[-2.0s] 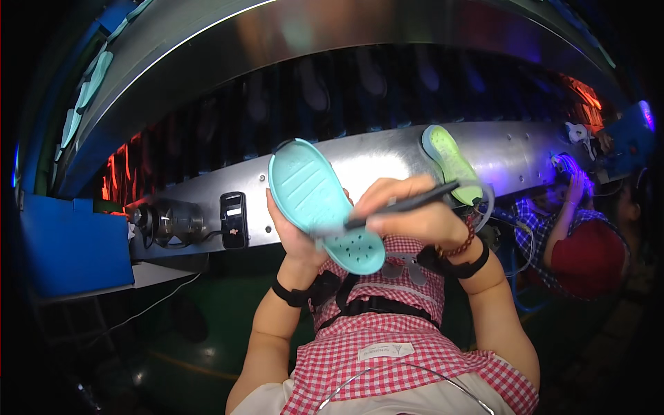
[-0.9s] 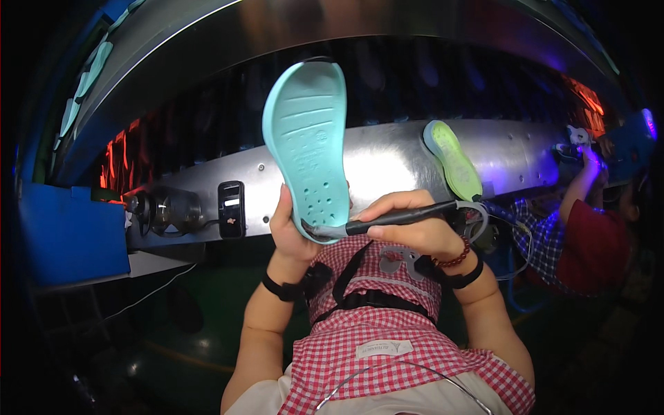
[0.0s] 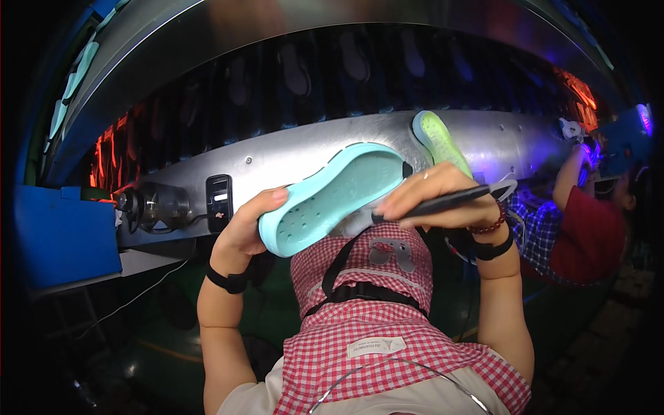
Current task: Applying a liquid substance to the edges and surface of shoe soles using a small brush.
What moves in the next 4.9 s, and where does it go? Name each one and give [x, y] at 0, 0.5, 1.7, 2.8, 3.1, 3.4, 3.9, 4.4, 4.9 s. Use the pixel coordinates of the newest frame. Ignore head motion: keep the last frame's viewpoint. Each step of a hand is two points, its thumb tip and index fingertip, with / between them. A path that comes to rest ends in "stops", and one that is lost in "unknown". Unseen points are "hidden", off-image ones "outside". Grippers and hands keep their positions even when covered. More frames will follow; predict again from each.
black-handled glue brush with tube: [415, 209] [369, 179] [357, 201] [390, 226] [400, 218] [401, 213] [393, 197] [362, 154] [377, 176]
turquoise shoe sole: [332, 197] [300, 188] [287, 147] [306, 128] [348, 179] [342, 193] [325, 181] [314, 163] [288, 158]
left hand: [282, 196]/[314, 193] [250, 168]/[307, 147] [242, 181]/[290, 139] [250, 145]/[301, 125] [310, 162]/[339, 161] [314, 175]/[336, 177] [296, 169]/[319, 163] [294, 166]/[308, 151] [248, 175]/[279, 150]
right hand: [404, 230]/[389, 216] [356, 190]/[350, 175] [359, 206]/[349, 192] [372, 245]/[363, 232] [385, 230]/[366, 224] [397, 221]/[378, 220] [390, 215]/[373, 205] [340, 163]/[338, 159] [395, 172]/[378, 160]

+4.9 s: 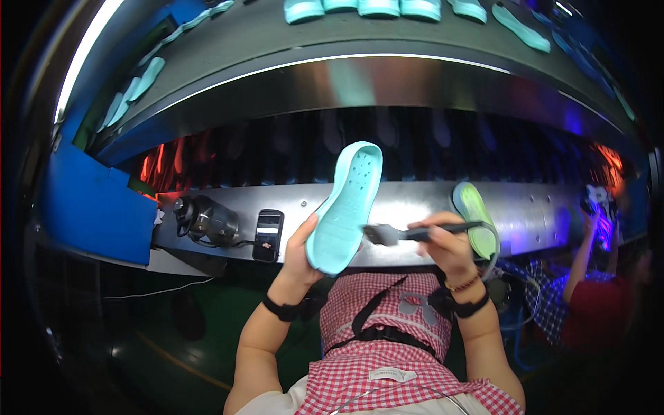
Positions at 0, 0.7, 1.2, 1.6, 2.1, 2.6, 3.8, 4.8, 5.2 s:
black-handled glue brush with tube: [420, 233] [442, 224] [449, 231] [452, 226] [418, 225] [407, 260] [419, 272] [369, 233] [398, 233]
turquoise shoe sole: [345, 207] [176, 57] stops
turquoise shoe sole: [304, 8] [304, 8] [277, 19] [271, 153] [385, 243] [356, 226] [327, 216] [349, 181] [366, 208]
left hand: [315, 215]/[342, 200] [298, 25]/[263, 3] [263, 28]/[255, 27] [232, 196]/[280, 160] [342, 219]/[394, 218] [317, 209]/[359, 202] [265, 219]/[318, 178] [300, 187]/[332, 188] [344, 189]/[369, 196]
right hand: [435, 231]/[423, 221] [447, 228]/[444, 214] [450, 233]/[449, 222] [452, 229]/[450, 218] [415, 226]/[409, 217] [397, 268]/[390, 254] [406, 277]/[398, 266] [352, 248]/[342, 229] [391, 253]/[372, 240]

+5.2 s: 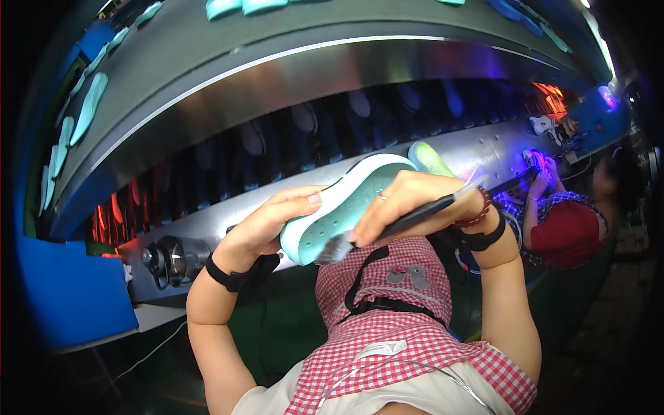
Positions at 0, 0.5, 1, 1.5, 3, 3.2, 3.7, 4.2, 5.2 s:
black-handled glue brush with tube: [389, 227] [457, 166] [444, 237] [400, 265] [415, 243] [423, 230] [430, 250] [440, 254] [442, 214]
turquoise shoe sole: [344, 207] [413, 117] [352, 208] [344, 226] [354, 185] [370, 179] [399, 193] [401, 239] [333, 187]
left hand: [320, 198]/[341, 194] [338, 117]/[368, 133] [276, 178]/[339, 173] [283, 210]/[331, 190] [302, 213]/[343, 180] [314, 209]/[352, 176] [338, 194]/[372, 187] [370, 223]/[377, 223] [279, 197]/[316, 180]
right hand: [388, 246]/[368, 242] [449, 183]/[437, 165] [438, 248]/[433, 232] [390, 272]/[384, 261] [411, 249]/[404, 235] [416, 245]/[406, 230] [422, 274]/[412, 262] [434, 265]/[419, 263] [444, 211]/[433, 203]

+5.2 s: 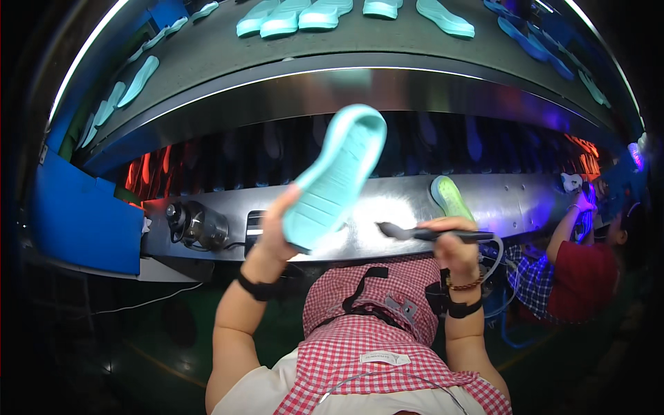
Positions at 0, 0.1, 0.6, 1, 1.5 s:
black-handled glue brush with tube: [436, 234] [465, 216] [455, 228] [457, 239] [456, 235]
turquoise shoe sole: [335, 178] [251, 90] [202, 17] stops
turquoise shoe sole: [256, 18] [256, 18] [256, 18] [264, 2] outside
turquoise shoe sole: [284, 18] [284, 18] [284, 18] [289, 7] [360, 8]
turquoise shoe sole: [325, 12] [325, 12] [325, 12] [325, 12] [397, 14]
turquoise shoe sole: [382, 7] [382, 7] [382, 7] [382, 7] outside
left hand: [292, 180]/[328, 176] [197, 110]/[250, 90] [258, 9]/[247, 6] [274, 25]/[258, 24] [334, 19]/[330, 15]
right hand: [438, 232]/[429, 222] [474, 215]/[464, 207] [463, 227]/[456, 221] [464, 237]/[457, 231] [463, 234]/[457, 229]

